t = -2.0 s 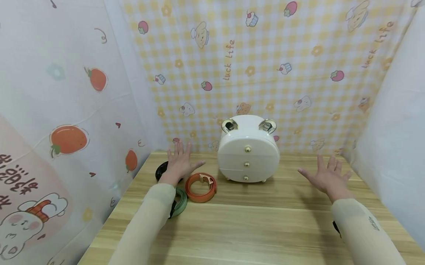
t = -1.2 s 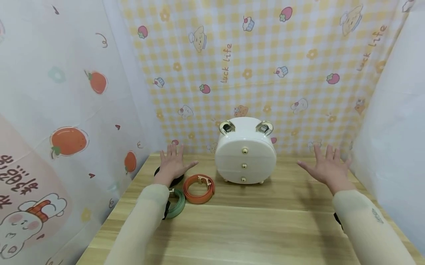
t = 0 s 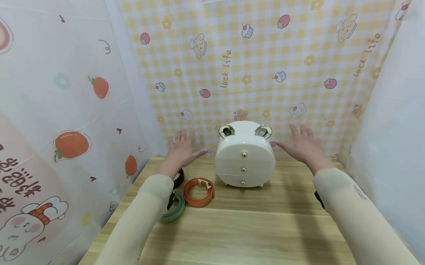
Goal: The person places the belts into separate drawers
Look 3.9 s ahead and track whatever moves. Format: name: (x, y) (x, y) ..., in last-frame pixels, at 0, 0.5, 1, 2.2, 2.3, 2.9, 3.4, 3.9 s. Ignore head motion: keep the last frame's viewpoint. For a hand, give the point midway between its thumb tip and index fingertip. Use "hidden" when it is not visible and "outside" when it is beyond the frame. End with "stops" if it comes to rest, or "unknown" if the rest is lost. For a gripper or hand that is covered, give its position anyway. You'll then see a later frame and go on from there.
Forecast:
left hand: (197, 140) (205, 136) (212, 136) (230, 148) (231, 149) (239, 154) (242, 155) (245, 156)
right hand: (282, 132) (273, 127) (267, 124) (261, 125) (261, 126) (259, 127) stops

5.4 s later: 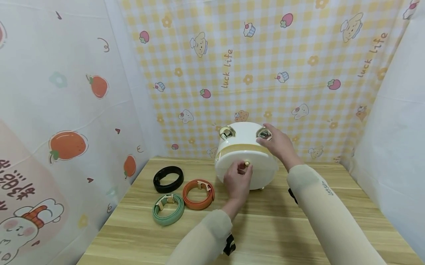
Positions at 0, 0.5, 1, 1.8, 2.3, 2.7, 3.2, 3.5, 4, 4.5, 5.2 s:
white arched top drawer with gold knob: (246, 160) (247, 163) (247, 165) (247, 166) stops
left hand: (248, 165) (248, 170) (248, 174) (248, 177) (248, 178) (249, 181) (241, 183) (231, 181) (209, 178) (180, 178) (159, 188)

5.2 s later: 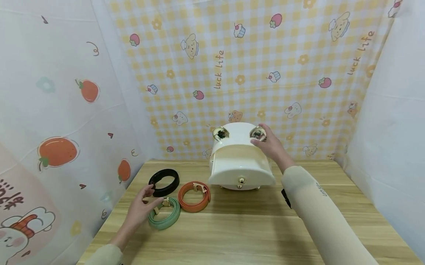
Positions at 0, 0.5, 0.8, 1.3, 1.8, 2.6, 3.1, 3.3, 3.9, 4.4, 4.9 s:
green coiled belt: (164, 213) (164, 213) (164, 213) (164, 213) (164, 213) (163, 213) (161, 213) (159, 211) (161, 200) (166, 190) (171, 180)
left hand: (154, 191) (149, 204) (150, 209) (151, 213) (153, 217) (154, 215) (151, 214) (150, 212) (153, 201) (156, 191) (162, 182)

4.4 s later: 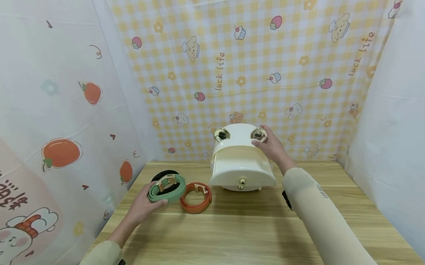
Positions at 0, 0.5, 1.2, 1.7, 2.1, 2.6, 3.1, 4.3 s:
green coiled belt: (167, 190) (172, 180) (184, 166) (201, 158) (213, 154) (225, 154) (233, 156) (239, 157)
left hand: (158, 192) (164, 183) (177, 168) (194, 158) (206, 155) (219, 155) (226, 156) (234, 157)

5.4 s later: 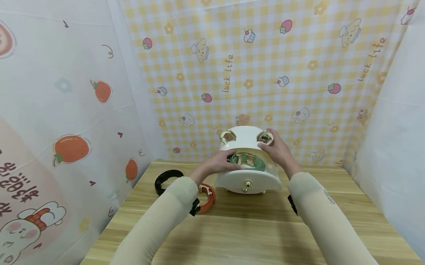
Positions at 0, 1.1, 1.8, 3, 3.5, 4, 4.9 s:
white arched top drawer with gold knob: (248, 176) (248, 176) (248, 176) (249, 176) (248, 172) (247, 167) (247, 158)
left hand: (239, 159) (230, 153) (232, 173) (249, 188) (248, 182) (248, 174) (246, 164)

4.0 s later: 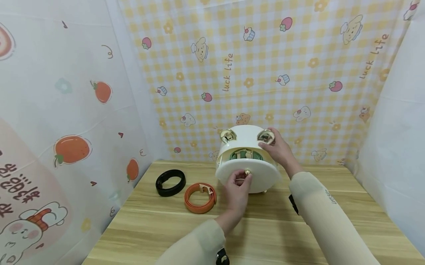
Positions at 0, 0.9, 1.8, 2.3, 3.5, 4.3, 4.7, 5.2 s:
white arched top drawer with gold knob: (248, 166) (247, 158) stops
white rectangular middle drawer with gold knob: hidden (255, 175) (255, 175) (248, 174) (248, 176) (247, 183) (248, 187) (248, 190)
left hand: (248, 174) (247, 163) (245, 163) (244, 174) (247, 180) (247, 193) (247, 199) (247, 205)

